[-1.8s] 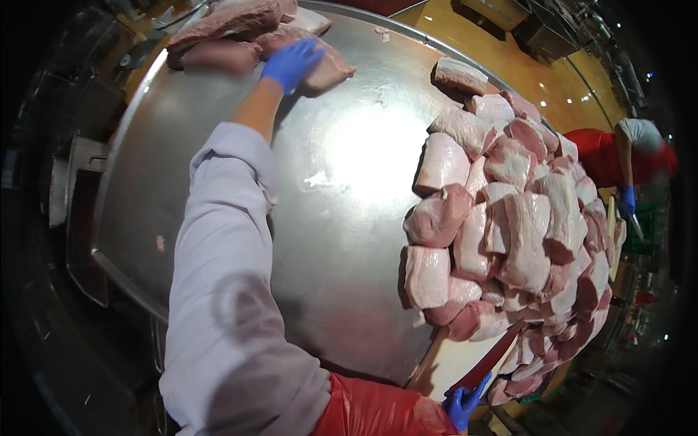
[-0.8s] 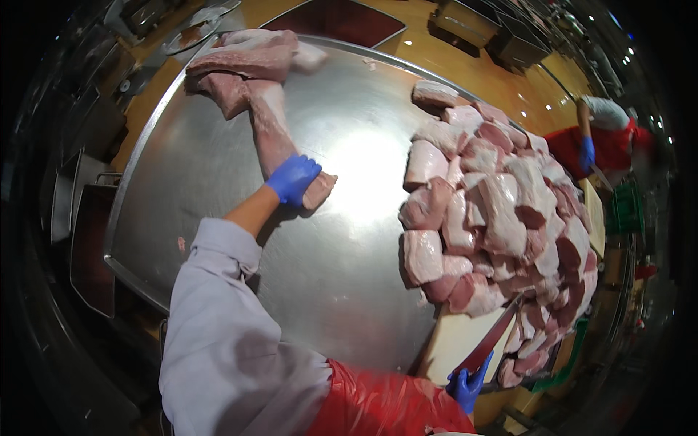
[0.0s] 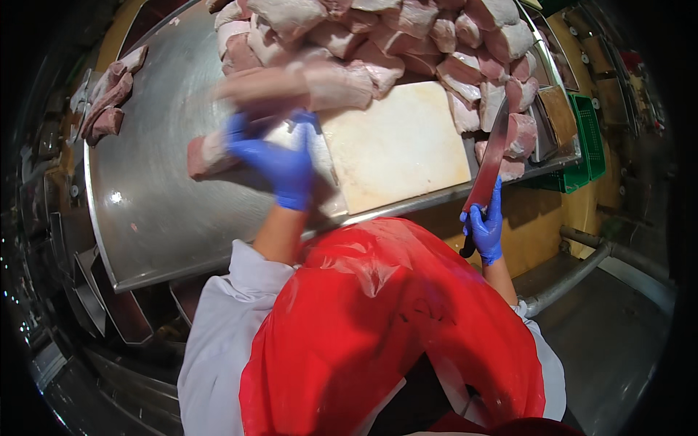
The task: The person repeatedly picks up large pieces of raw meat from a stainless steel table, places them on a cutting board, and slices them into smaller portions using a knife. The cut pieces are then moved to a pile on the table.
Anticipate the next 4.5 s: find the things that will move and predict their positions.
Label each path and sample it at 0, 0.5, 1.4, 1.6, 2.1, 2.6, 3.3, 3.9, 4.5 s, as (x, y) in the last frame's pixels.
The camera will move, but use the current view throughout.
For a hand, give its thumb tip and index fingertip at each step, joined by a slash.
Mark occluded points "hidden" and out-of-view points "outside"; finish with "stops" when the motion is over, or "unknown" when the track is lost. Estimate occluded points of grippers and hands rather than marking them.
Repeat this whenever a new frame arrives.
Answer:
long butcher knife: (489, 169) (503, 182) (410, 151) (400, 135) (394, 128) (458, 216) (508, 215) (498, 204) (432, 159)
raw pork loin: (256, 122) (371, 140) (370, 145) (374, 146) (372, 148) (367, 146) (356, 161) (346, 162) (399, 150)
cut pork portion: hidden hidden hidden hidden hidden (427, 127) outside hidden hidden
left hand: (307, 124)/(260, 115) (378, 155)/(368, 118) (373, 165)/(370, 136) (372, 166)/(370, 139) (372, 169)/(369, 142) (413, 155)/(402, 113) outside (342, 178)/(326, 139) (348, 193)/(323, 150)
right hand: (474, 207)/(496, 176) (492, 212)/(509, 184) (432, 193)/(424, 156) (419, 171)/(410, 138) (409, 169)/(400, 135) (475, 247)/(470, 212) (502, 247)/(517, 220) (499, 233)/(509, 204) (453, 203)/(451, 168)

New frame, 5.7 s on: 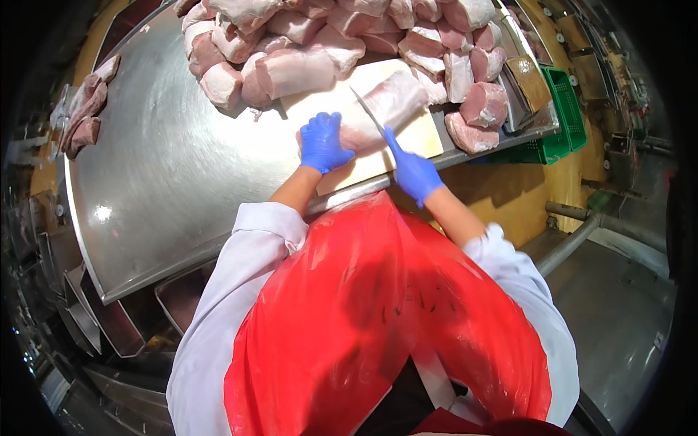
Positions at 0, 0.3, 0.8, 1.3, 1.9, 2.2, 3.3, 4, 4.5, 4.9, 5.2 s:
long butcher knife: (376, 122) (361, 105) (416, 179) (453, 173) (484, 151) (492, 148) (377, 92) (357, 95) (378, 105) (420, 109) (472, 138)
raw pork loin: (365, 118) (366, 114) (398, 105) (398, 105) (402, 101) (388, 98) (219, 63) stops
raw pork loin: (84, 133) (84, 133) (84, 133) (84, 133) (84, 133) (84, 133) (79, 135) (80, 163) (141, 194) (176, 185) (269, 137)
cut pork portion: hidden hidden (313, 114) outside hidden hidden hidden hidden hidden hidden hidden
left hand: (346, 150)/(337, 119) (347, 152)/(338, 119) (298, 111)/(301, 95) outside (402, 118)/(390, 73) (399, 108)/(376, 76) (109, 122)/(90, 130) (92, 173)/(88, 182) (189, 179)/(197, 173) (198, 183)/(177, 164) (277, 154)/(255, 119)
right hand: (400, 164)/(386, 126) (385, 145)/(373, 111) (443, 215)/(435, 180) (463, 212)/(468, 178) (477, 183)/(494, 155) (485, 175)/(500, 148) (377, 138)/(389, 92) (360, 138)/(368, 92) (381, 143)/(389, 100) (421, 150)/(430, 110) (470, 173)/(480, 139)

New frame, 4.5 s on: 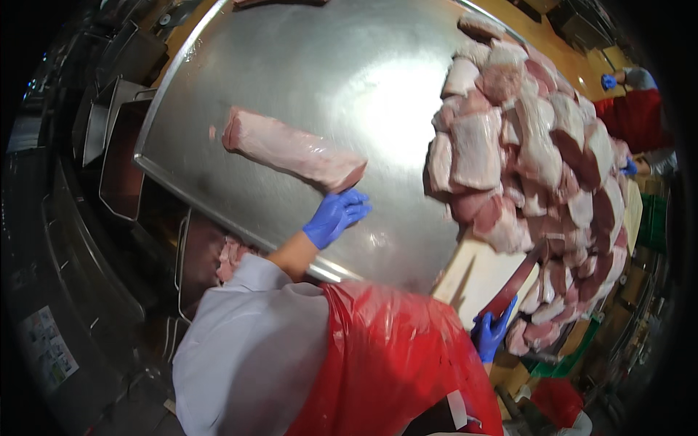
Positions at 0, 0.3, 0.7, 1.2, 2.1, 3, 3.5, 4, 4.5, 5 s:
long butcher knife: (507, 294) (519, 316) (518, 347) (494, 306) (500, 285) (459, 303) (455, 303) (445, 320) (490, 330) (502, 354)
raw pork loin: (294, 150) (340, 191) (462, 280) (493, 292) (485, 279) (481, 277) (480, 276) (493, 277) stops
small pork end trimming: hidden hidden hidden hidden hidden (443, 273) (441, 278) (422, 272) hidden hidden
left hand: (349, 191)/(351, 182) (346, 194)/(345, 156) (440, 273)/(457, 237) (466, 296)/(488, 275) (473, 295)/(490, 279) (446, 273)/(443, 256) (445, 272)/(446, 257) (412, 269)/(411, 257) (414, 306)/(431, 281) (474, 256)/(476, 243)
right hand: (485, 317)/(514, 298) (494, 337)/(521, 322) (497, 363)/(520, 351) (475, 337)/(495, 320) (484, 314)/(501, 292) (445, 341)/(464, 317) (441, 340)/(457, 313) (435, 356)/(451, 331) (475, 356)/(498, 340) (484, 373)/(506, 362)

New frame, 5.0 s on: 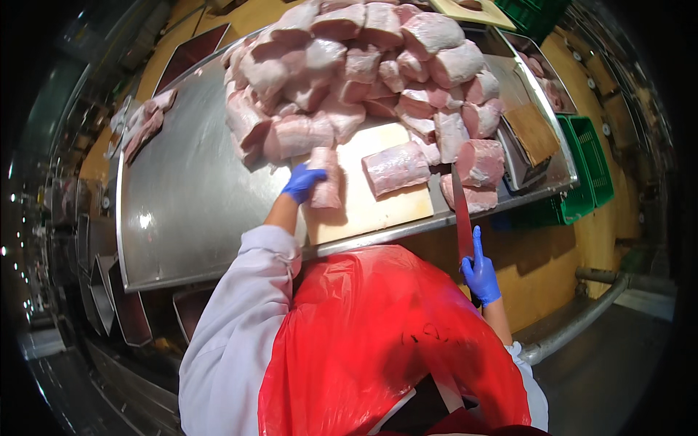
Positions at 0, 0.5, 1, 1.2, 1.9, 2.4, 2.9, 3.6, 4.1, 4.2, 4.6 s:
long butcher knife: (462, 223) (476, 224) (490, 231) (490, 226) (425, 163) (412, 163) (386, 158) (441, 199) (481, 211) (473, 203) (434, 196)
raw pork loin: (396, 169) (403, 168) (377, 75) outside hidden hidden hidden hidden hidden hidden hidden
raw pork loin: (143, 133) (143, 133) (143, 133) (143, 133) (143, 133) (146, 136) (147, 144) (201, 200) (337, 200) (366, 199) (354, 192)
cut pork portion: (324, 178) (285, 114) stops
left hand: (325, 174)/(326, 166) (401, 187)/(392, 144) (387, 91)/(386, 73) outside (197, 117)/(187, 109) (159, 126)/(154, 116) (164, 143)/(162, 136) (217, 221)/(211, 204) (356, 177)/(339, 124) (370, 217)/(361, 167) (345, 195)/(341, 170)
right hand: (466, 260)/(478, 227) (472, 258)/(489, 229) (481, 266)/(501, 241) (482, 261)/(503, 235) (421, 201)/(437, 170) (385, 195)/(427, 176) (371, 188)/(397, 156) (426, 233)/(451, 206) (466, 235)/(488, 212) (462, 233)/(481, 207) (436, 231)/(447, 198)

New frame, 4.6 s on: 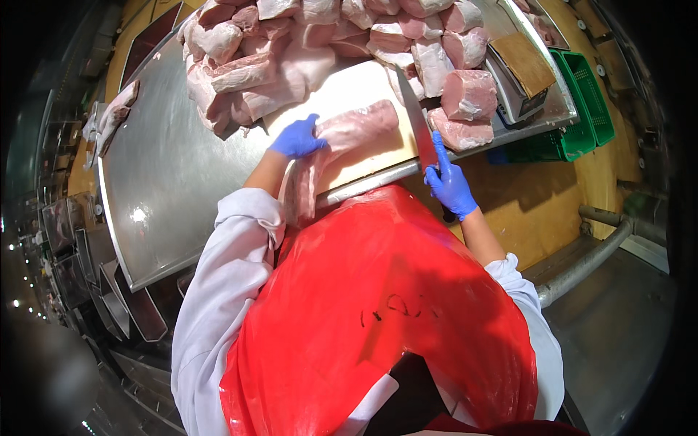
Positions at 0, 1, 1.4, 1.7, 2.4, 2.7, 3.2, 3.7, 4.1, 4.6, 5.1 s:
long butcher knife: (421, 133) (439, 148) (349, 138) (345, 139) (331, 126) (355, 150) (408, 195) (468, 171) (457, 144) (452, 147) (358, 131)
raw pork loin: (333, 140) (318, 121) (312, 132) (303, 135) (277, 142) (266, 146) (275, 130) (257, 135) (257, 135) (284, 135) (333, 119)
cut pork portion: hidden hidden hidden hidden hidden hidden (362, 107) (340, 86) (205, 52) (202, 60) (202, 60)
left hand: (324, 144)/(316, 118) (333, 139)/(317, 101) (310, 168)/(295, 134) (318, 167)/(304, 137) (323, 164)/(311, 141) (320, 166)/(307, 145) (350, 137)/(332, 107) (340, 82)/(341, 73) (210, 54)/(192, 65) (317, 159)/(305, 127) (346, 165)/(331, 140)
right hand: (428, 171)/(435, 134) (441, 186)/(453, 152) (380, 177)/(364, 140) (381, 179)/(363, 144) (363, 166)/(345, 130) (380, 181)/(362, 149) (436, 233)/(422, 195) (470, 208)/(482, 175) (464, 177)/(468, 176) (462, 186)/(465, 149) (388, 171)/(373, 136)

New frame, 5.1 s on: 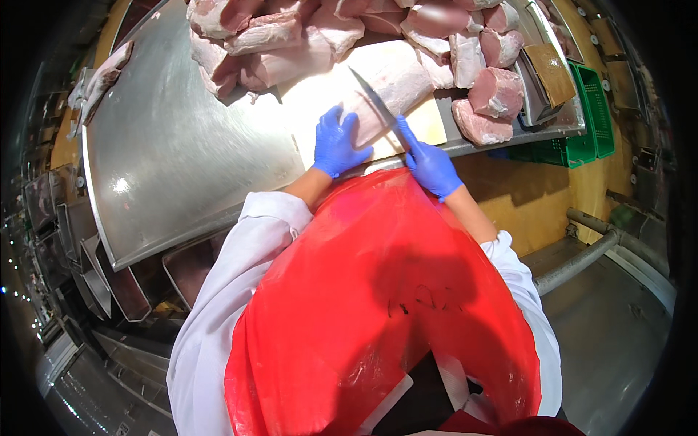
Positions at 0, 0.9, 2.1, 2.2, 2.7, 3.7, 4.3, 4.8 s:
long butcher knife: (384, 111) (363, 106) (461, 132) (460, 128) (499, 154) (424, 103) hidden hidden
raw pork loin: (376, 96) (376, 93) (391, 95) (391, 95) (374, 67) (216, 19) stops
raw pork loin: (98, 89) (98, 89) (98, 89) (98, 89) (98, 89) (98, 89) (97, 97) (104, 117)
left hand: (364, 144)/(352, 117) (361, 141)/(352, 117) (265, 186)/(232, 167) (296, 164)/(263, 136) (375, 65)/(358, 45) (155, 64)/(146, 66) (118, 68)/(106, 80) (126, 134)/(122, 130)
right hand: (409, 156)/(401, 119) (392, 143)/(377, 111) (470, 174)/(475, 140) (469, 169)/(475, 135) (493, 184)/(507, 155) (407, 118)/(431, 82) (406, 104)/(441, 82) (410, 108)/(440, 87)

